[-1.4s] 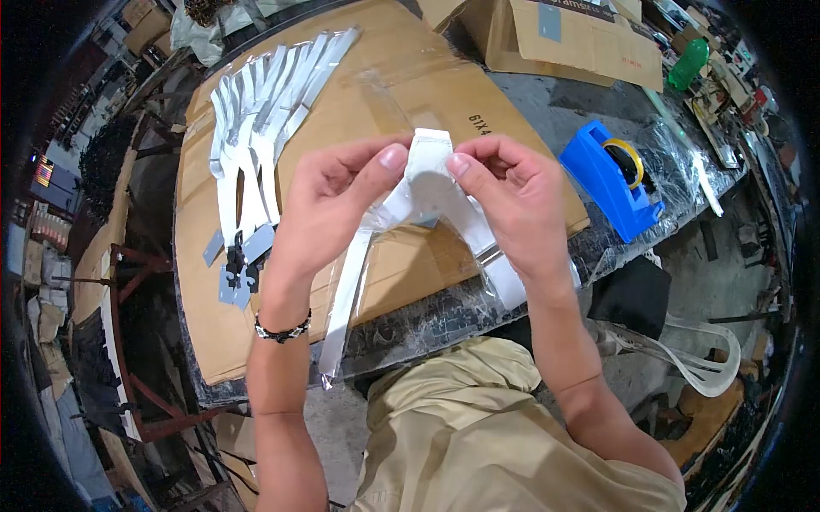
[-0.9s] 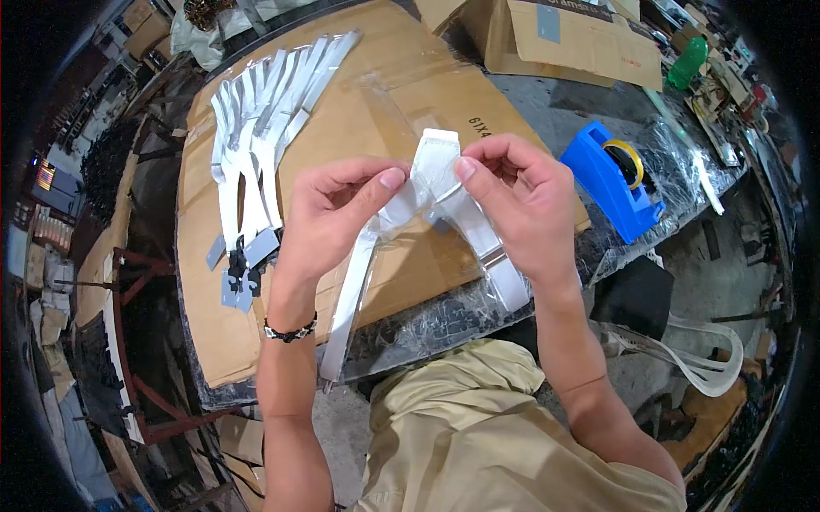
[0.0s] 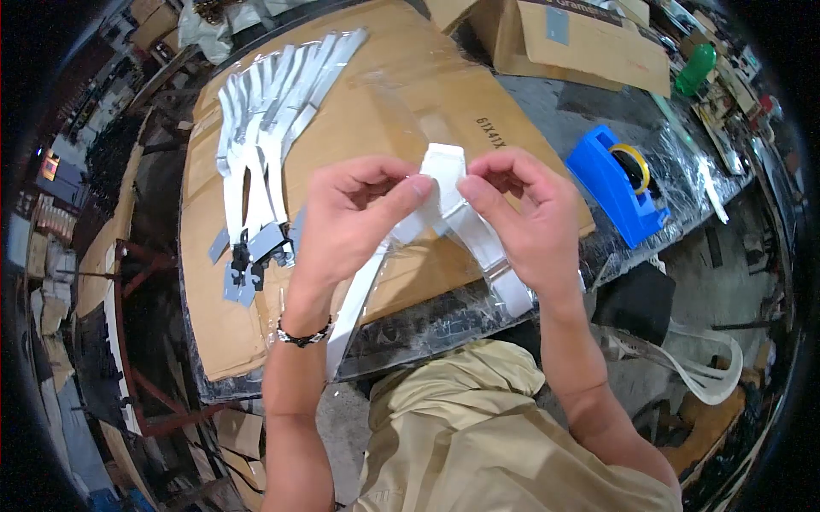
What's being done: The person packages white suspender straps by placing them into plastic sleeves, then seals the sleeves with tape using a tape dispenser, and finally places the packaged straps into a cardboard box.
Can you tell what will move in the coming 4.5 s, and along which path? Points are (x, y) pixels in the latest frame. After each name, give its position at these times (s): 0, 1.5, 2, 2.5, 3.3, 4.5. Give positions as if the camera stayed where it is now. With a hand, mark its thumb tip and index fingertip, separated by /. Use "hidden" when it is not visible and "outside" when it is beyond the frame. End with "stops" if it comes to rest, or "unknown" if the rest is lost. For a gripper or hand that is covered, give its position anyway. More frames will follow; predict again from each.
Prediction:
white suspenders in clear plastic sleeves: (443, 189) (460, 251) (474, 256) (471, 246) (470, 237) (464, 228)
left hand: (424, 185)/(428, 181) (435, 224)/(430, 219) (452, 238)/(441, 225) (439, 227)/(445, 220) (445, 226)/(437, 219) (443, 211)/(432, 213)
right hand: (465, 184)/(470, 177) (441, 224)/(442, 192) (458, 225)/(451, 204) (462, 212)/(455, 182) (463, 208)/(458, 172) (461, 193)/(459, 151)

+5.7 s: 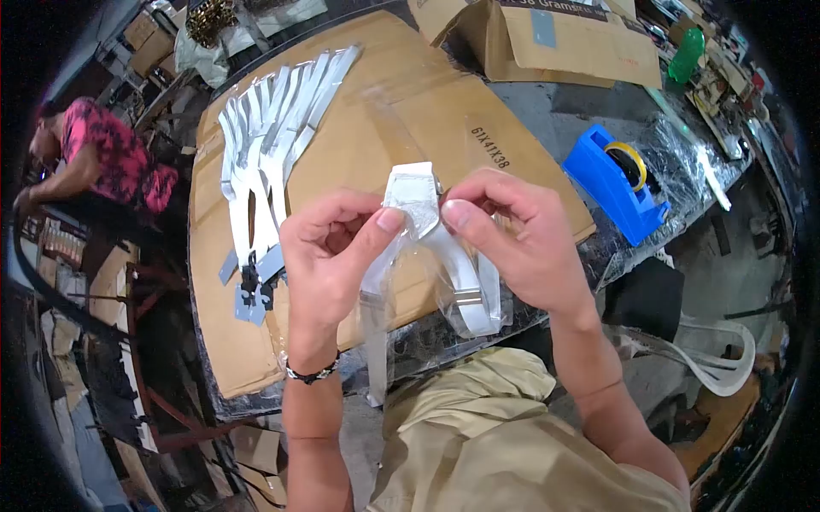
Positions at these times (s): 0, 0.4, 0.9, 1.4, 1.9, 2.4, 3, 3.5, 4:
white suspenders in clear plastic sleeves: (419, 218) (416, 217) (421, 220) (428, 223) (430, 227) (431, 231) (439, 235) (435, 240) (446, 234)
left hand: (396, 213)/(396, 209) (399, 221)/(395, 219) (408, 227)/(405, 227) (410, 227)/(409, 226) (417, 230)/(410, 228) (423, 235)/(411, 236) (434, 253)/(420, 252) (431, 256)/(417, 255) (427, 237)/(428, 225)
right hand: (452, 215)/(454, 217) (431, 232)/(450, 227) (436, 226)/(452, 230) (442, 212)/(440, 213) (442, 212)/(440, 210) (441, 225)/(450, 231) (444, 237)/(450, 243) (444, 251)/(446, 247) (453, 228)/(463, 230)

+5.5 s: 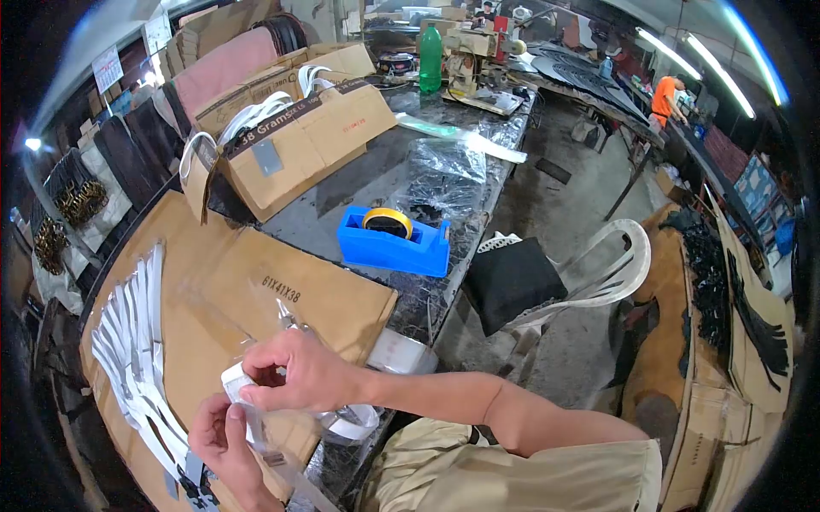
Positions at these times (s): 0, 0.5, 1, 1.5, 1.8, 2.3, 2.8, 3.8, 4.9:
white suspenders in clear plastic sleeves: (254, 412) (254, 419) (267, 411) (275, 407) (257, 393) (266, 390) (265, 387) (244, 405) (226, 386)
left hand: (234, 404)/(236, 401) (235, 408)/(230, 416) (232, 399)/(223, 420) (212, 400)/(203, 407) (181, 372)/(181, 379) (187, 382)/(179, 395) (188, 390)/(177, 380) (163, 379)/(155, 361) (199, 380)/(203, 374)
right hand: (250, 398)/(263, 391) (247, 408)/(265, 395) (242, 404)/(262, 387) (214, 385)/(228, 371) (194, 359)/(205, 351) (214, 384)/(224, 358) (197, 371)/(212, 353) (199, 375)/(217, 362) (203, 370)/(206, 365)

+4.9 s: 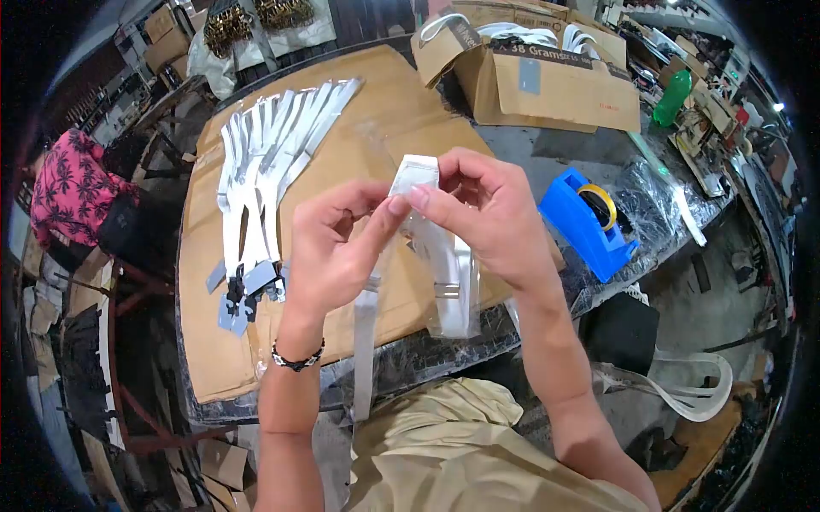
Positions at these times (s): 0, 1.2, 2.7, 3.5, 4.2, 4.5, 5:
white suspenders in clear plastic sleeves: (425, 228) (388, 244) (427, 244) (430, 244) (435, 253) (436, 255) (429, 254)
left hand: (402, 203)/(402, 201) (370, 239)/(375, 231) (415, 241)/(417, 236) (412, 234)/(417, 232) (416, 231)/(413, 244) (416, 233)/(415, 241) (407, 232)/(407, 239)
right hand: (418, 197)/(419, 195) (383, 228)/(386, 222) (419, 224)/(424, 219) (544, 204)/(527, 202) (629, 241)/(628, 243) (637, 238)/(632, 235) (644, 253)/(635, 247)

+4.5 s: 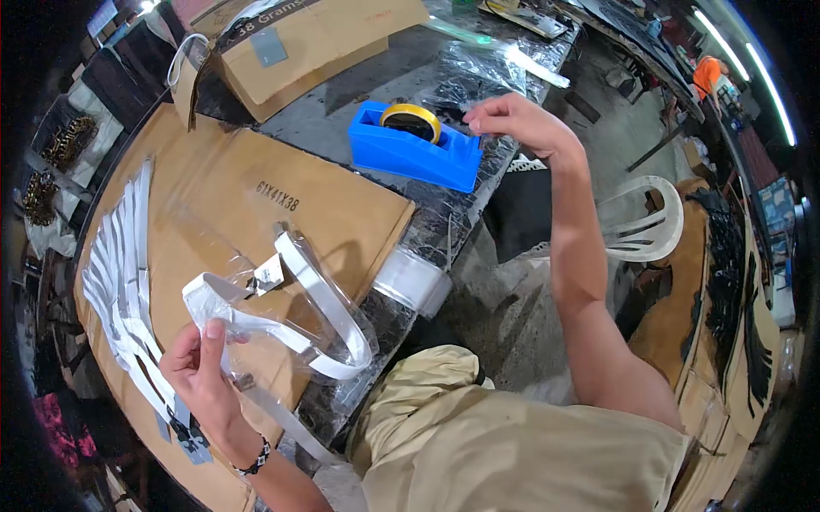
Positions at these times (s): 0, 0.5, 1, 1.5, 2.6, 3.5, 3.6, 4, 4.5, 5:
white suspenders in clear plastic sleeves: (249, 323) (247, 322) (241, 308) (229, 313) (236, 336) (239, 342) (235, 348) (227, 340) (235, 340) (225, 364)
left hand: (214, 322)/(224, 324) (211, 322)/(221, 324) (220, 316)/(228, 318) (215, 319)/(225, 310) (223, 325)/(235, 323) (228, 347)/(238, 335) (226, 349)/(236, 336) (213, 350)/(220, 335) (226, 351)/(226, 336) (209, 360)/(217, 356)
right hand: (475, 128)/(469, 128) (494, 138)/(482, 136) (493, 148)/(481, 142) (479, 128)/(470, 132) (216, 323)/(173, 288) (220, 338)/(185, 286) (214, 343)/(170, 289) (217, 289)/(211, 276) (214, 332)/(231, 319) (211, 359)/(232, 339)

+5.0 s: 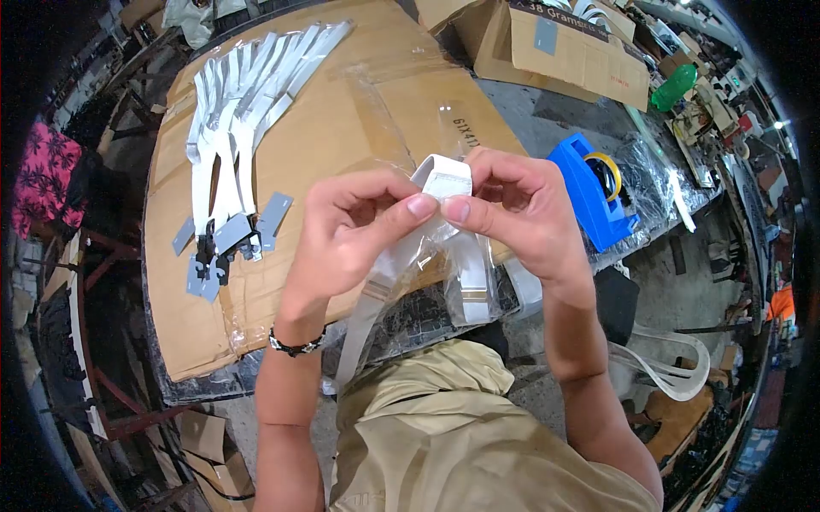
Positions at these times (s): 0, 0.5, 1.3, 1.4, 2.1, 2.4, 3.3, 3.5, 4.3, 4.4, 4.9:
white suspenders in clear plastic sleeves: (439, 220) (435, 203) (417, 101) (418, 89) (431, 6) (458, 60) (342, 138) (346, 136) (323, 139) (316, 139) (333, 135)
left hand: (424, 204)/(425, 208) (418, 174)/(422, 177) (396, 52)/(387, 58) (401, 36)/(391, 50) unknown
right hand: (449, 204)/(466, 207) (439, 182)/(451, 181) (454, 54)/(482, 77) (452, 37)/(487, 70) (459, 231)/(447, 180) (517, 304)/(495, 257) (469, 281)/(471, 248) (367, 333)/(359, 292) (389, 327)/(381, 303) (382, 324)/(391, 302) (372, 315)/(365, 299)

